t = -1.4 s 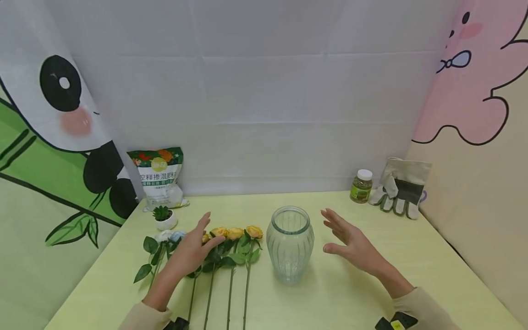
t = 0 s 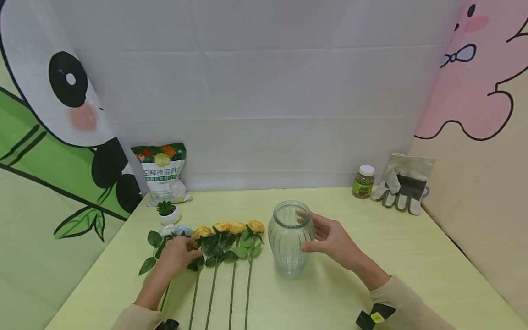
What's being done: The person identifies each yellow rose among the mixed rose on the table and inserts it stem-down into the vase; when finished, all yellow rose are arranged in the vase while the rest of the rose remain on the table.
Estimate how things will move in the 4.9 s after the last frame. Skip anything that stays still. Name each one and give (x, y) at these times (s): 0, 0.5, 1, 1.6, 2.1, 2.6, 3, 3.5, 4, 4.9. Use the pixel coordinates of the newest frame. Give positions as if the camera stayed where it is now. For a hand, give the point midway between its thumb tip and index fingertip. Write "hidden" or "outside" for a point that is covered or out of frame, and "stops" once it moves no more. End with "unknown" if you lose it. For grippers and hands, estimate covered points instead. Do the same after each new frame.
yellow rose: (200, 263) (200, 262) (199, 262) (189, 251) (188, 242) (197, 221) (201, 199) (214, 177) (235, 182) (268, 195)
left hand: (194, 250) (196, 252) (197, 247) (190, 229) (177, 218) (173, 201) (175, 185) (185, 167) (206, 171) (247, 181)

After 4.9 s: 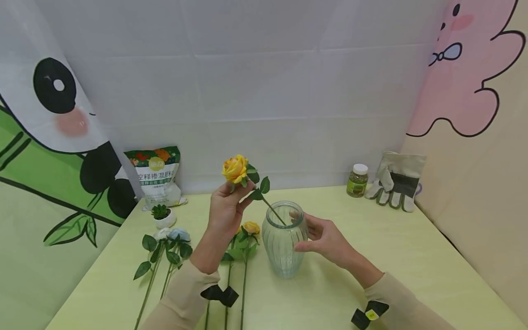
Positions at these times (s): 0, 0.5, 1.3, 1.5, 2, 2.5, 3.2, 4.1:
yellow rose: (261, 195) (265, 199) (276, 205) stops
left hand: (240, 181) (248, 184) (264, 189) (265, 192) (267, 194) (247, 203) (208, 223) (205, 248)

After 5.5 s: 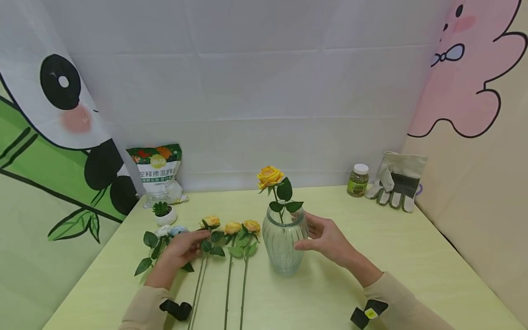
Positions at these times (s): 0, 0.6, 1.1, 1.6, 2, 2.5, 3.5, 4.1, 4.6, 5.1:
yellow rose: (205, 253) (205, 240) (211, 224) (213, 207) (206, 183) (217, 176) (256, 182) (265, 186) (276, 197) (278, 202)
left hand: (204, 231) (194, 217) (191, 203) (187, 187) (173, 169) (184, 164) (231, 167) (244, 171) (263, 181) (268, 189)

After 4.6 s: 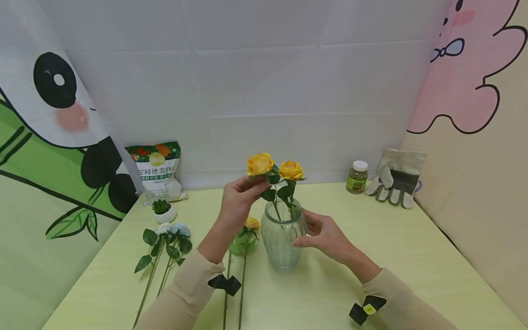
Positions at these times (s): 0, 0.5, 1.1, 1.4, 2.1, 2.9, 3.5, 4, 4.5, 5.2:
yellow rose: (229, 259) (229, 259) (229, 259) (229, 259) (229, 259) (229, 259) (229, 259) (229, 259) (225, 258) (219, 252)
left hand: (260, 180) (265, 187) (266, 190) (258, 193) (236, 209) (223, 226) (222, 236) (229, 238) (220, 234) (213, 225)

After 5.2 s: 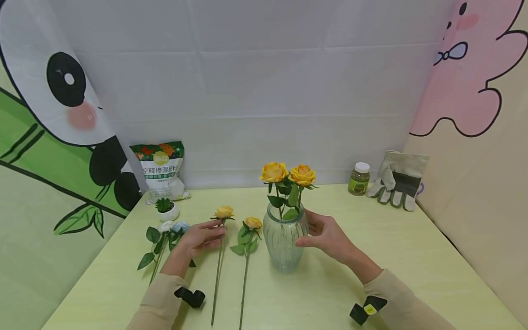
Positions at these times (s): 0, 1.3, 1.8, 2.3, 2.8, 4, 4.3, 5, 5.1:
yellow rose: (221, 250) (212, 205) (205, 186) (207, 174) (225, 174) (260, 185) (268, 189) (277, 199) (277, 199)
left hand: (216, 224) (190, 184) (175, 171) (176, 162) (196, 163) (241, 172) (251, 176) (268, 188) (269, 189)

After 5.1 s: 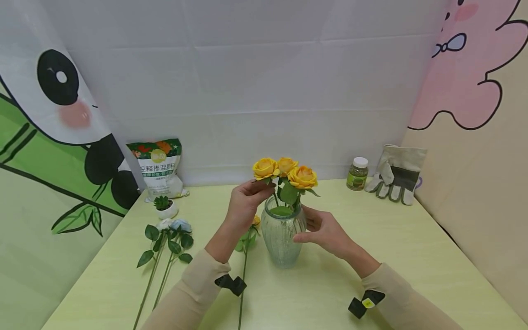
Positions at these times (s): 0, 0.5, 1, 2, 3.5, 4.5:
left hand: (267, 186) (268, 188) (259, 187) (244, 207) (241, 230) (237, 223)

